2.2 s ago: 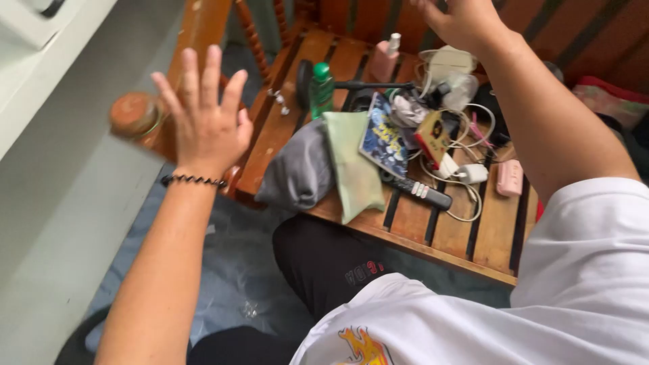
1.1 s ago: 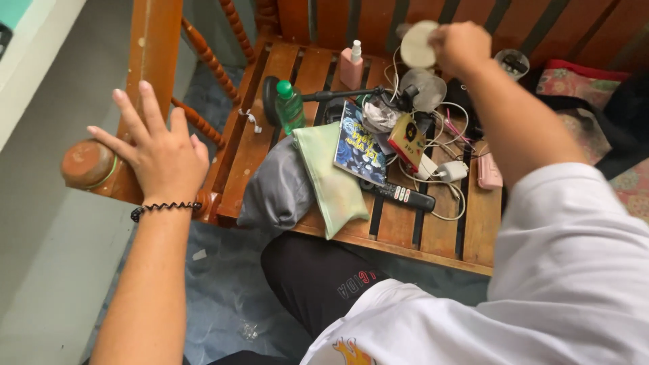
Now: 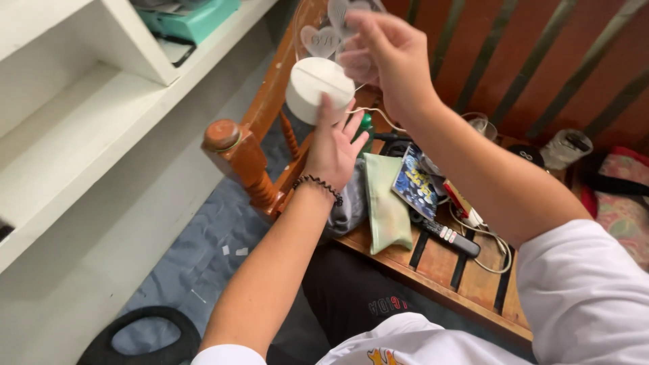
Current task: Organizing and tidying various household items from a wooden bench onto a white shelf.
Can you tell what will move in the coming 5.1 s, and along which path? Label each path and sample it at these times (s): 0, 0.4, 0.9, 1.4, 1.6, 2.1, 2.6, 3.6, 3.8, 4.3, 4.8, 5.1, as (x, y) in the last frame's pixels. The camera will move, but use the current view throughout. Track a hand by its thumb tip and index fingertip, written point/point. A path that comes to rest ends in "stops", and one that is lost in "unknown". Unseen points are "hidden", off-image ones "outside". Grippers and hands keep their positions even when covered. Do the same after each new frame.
white night lamp with clear acrylic plate and cord: (319, 89) (246, 104) outside (51, 205) (55, 198) (89, 183) (86, 139) (97, 168) (150, 183) (50, 192) (40, 233) outside
left hand: (329, 104)/(344, 96) (284, 93)/(309, 94) (46, 108)/(117, 102) (110, 148)/(147, 150) (105, 145)/(146, 149) (134, 135)/(177, 138) (140, 89)/(188, 96) (186, 120)/(207, 134) (175, 129)/(195, 144) (126, 125)/(130, 108) (129, 130)/(143, 123) (153, 142)/(168, 133)
right hand: (368, 22)/(355, 21) (309, 99)/(306, 51) (328, 98)/(332, 105) (301, 88)/(326, 84) (317, 85)/(339, 84) (323, 34)/(331, 39) (237, 49)/(234, 39) (202, 113)/(212, 98) (188, 97)/(201, 83) (198, 164)/(204, 136) (208, 183)/(206, 175) (204, 181)/(222, 180)

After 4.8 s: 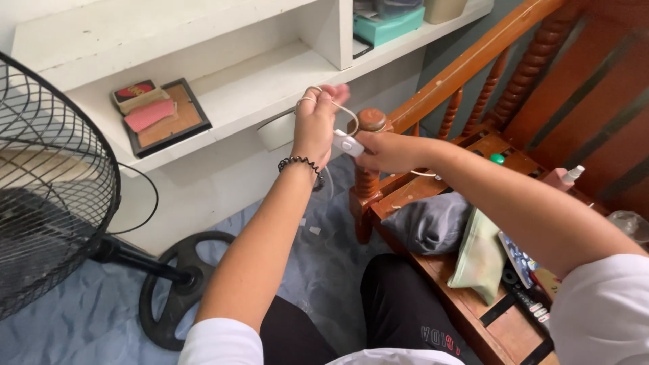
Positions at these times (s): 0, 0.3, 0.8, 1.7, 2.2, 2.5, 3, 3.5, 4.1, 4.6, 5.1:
white night lamp with clear acrylic plate and cord: (279, 130) (280, 105) (350, 131) (260, 132) (368, 150) (356, 159) (368, 161) (360, 170) (360, 167) (356, 165) (339, 167)
left hand: (325, 91)/(336, 91) (338, 107)/(349, 106) (334, 104)/(351, 128) (322, 119)/(321, 102) (351, 140)/(347, 164) (363, 157)/(346, 175) (353, 142)/(341, 162) (354, 137)/(341, 155) (342, 126)/(337, 150) (329, 127)/(331, 150) (307, 120)/(320, 139)
right hand: (356, 157)/(354, 151) (359, 153)/(368, 160) (339, 108)/(353, 101) (346, 181)/(340, 184) (349, 125)/(349, 117) (344, 121)/(331, 115) (341, 131)/(333, 133) (343, 127)/(334, 134) (340, 122)/(335, 124) (339, 134)/(335, 123) (320, 152)/(316, 140)

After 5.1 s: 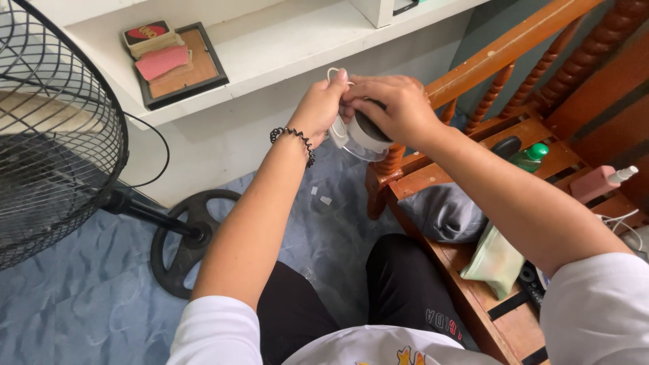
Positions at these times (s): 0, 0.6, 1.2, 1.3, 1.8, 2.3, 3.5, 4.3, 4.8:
white night lamp with clear acrylic plate and cord: (371, 128) (352, 113) (338, 139) (347, 143) (369, 144) (347, 147) (328, 107) (326, 91) (329, 62)
left hand: (341, 70)/(353, 93) (336, 79)/(330, 96) (324, 108)/(319, 120) (331, 115)/(327, 120) (350, 105)/(344, 102) (320, 79)/(325, 85) (313, 83)/(304, 66) (316, 66)/(293, 27) (296, 62)/(266, 30)
right hand: (353, 108)/(350, 94) (369, 82)/(363, 66) (409, 0)/(403, 16) (397, 8)/(392, 18) (348, 105)/(338, 98) (339, 113)/(326, 94) (322, 95)/(319, 79) (327, 87)/(325, 97) (346, 28)/(340, 53)

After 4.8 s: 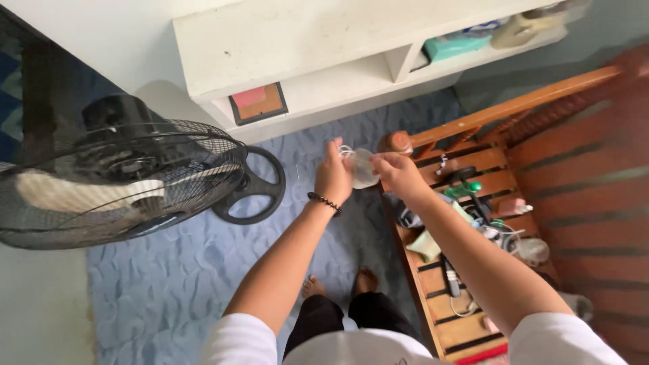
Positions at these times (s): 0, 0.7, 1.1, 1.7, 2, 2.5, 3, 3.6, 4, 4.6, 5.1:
white night lamp with clear acrylic plate and cord: (363, 168) (401, 221) (388, 218) (417, 267) (413, 254) (390, 255) (390, 243) (349, 286) (363, 300) (338, 251) (404, 293)
left hand: (347, 159)/(337, 137) (388, 178)/(388, 172) (422, 170)/(432, 133) (407, 172)/(414, 148) (410, 163)/(411, 144) (408, 166)/(407, 136) (405, 147)/(405, 130) (412, 141)/(420, 140) (410, 165)/(417, 173) (370, 103)/(391, 110) (380, 165)/(383, 182)
right hand: (376, 161)/(371, 162) (433, 143)/(425, 146) (411, 187)/(397, 165) (423, 181)/(415, 183) (436, 173)/(426, 177) (427, 176)/(412, 177) (441, 171)/(433, 170) (430, 176)/(421, 178) (481, 136)/(481, 138) (434, 188)/(387, 180) (419, 165)/(418, 175)

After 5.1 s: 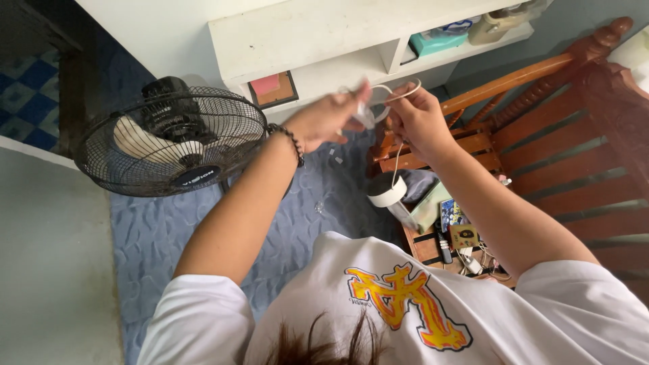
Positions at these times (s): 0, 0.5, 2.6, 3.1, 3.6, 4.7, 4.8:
white night lamp with clear acrylic plate and cord: (386, 190) (364, 157) (388, 155) (412, 145) (363, 178) (361, 156) (362, 150)
left hand: (363, 86)/(369, 108) (349, 75)/(350, 92) (369, 125)/(371, 131) (405, 96)/(418, 85) (389, 111)/(383, 135) (376, 65)/(381, 86) (363, 53)/(372, 75)
right hand: (393, 93)/(393, 101) (419, 71)/(399, 75) unknown

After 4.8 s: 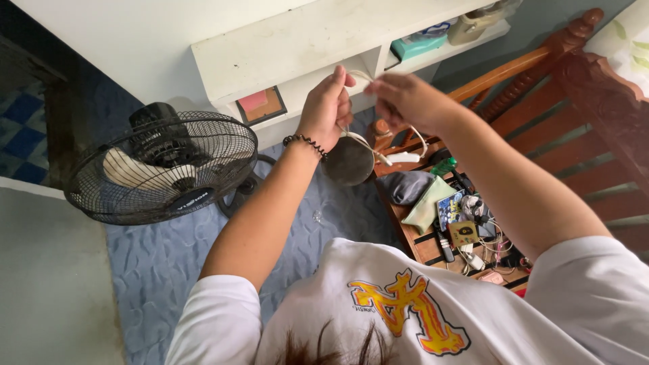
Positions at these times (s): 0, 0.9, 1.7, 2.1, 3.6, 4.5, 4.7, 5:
white night lamp with clear acrylic plate and cord: (349, 160) (353, 144) (345, 169) (357, 164) (350, 173) (353, 163) stops
left hand: (342, 68)/(353, 87) (311, 62)/(328, 77) (362, 76)/(372, 108) (400, 118)/(392, 108) (379, 126)/(386, 111) (375, 97)/(368, 86) (366, 88)/(361, 86) (361, 90)/(358, 96)
right hand: (375, 89)/(366, 96) (382, 144)/(382, 140) (379, 123)/(376, 103) (372, 131)/(371, 94) (382, 143)/(373, 86) (373, 160)/(377, 150) (363, 169)/(376, 142) (373, 155)/(373, 153)

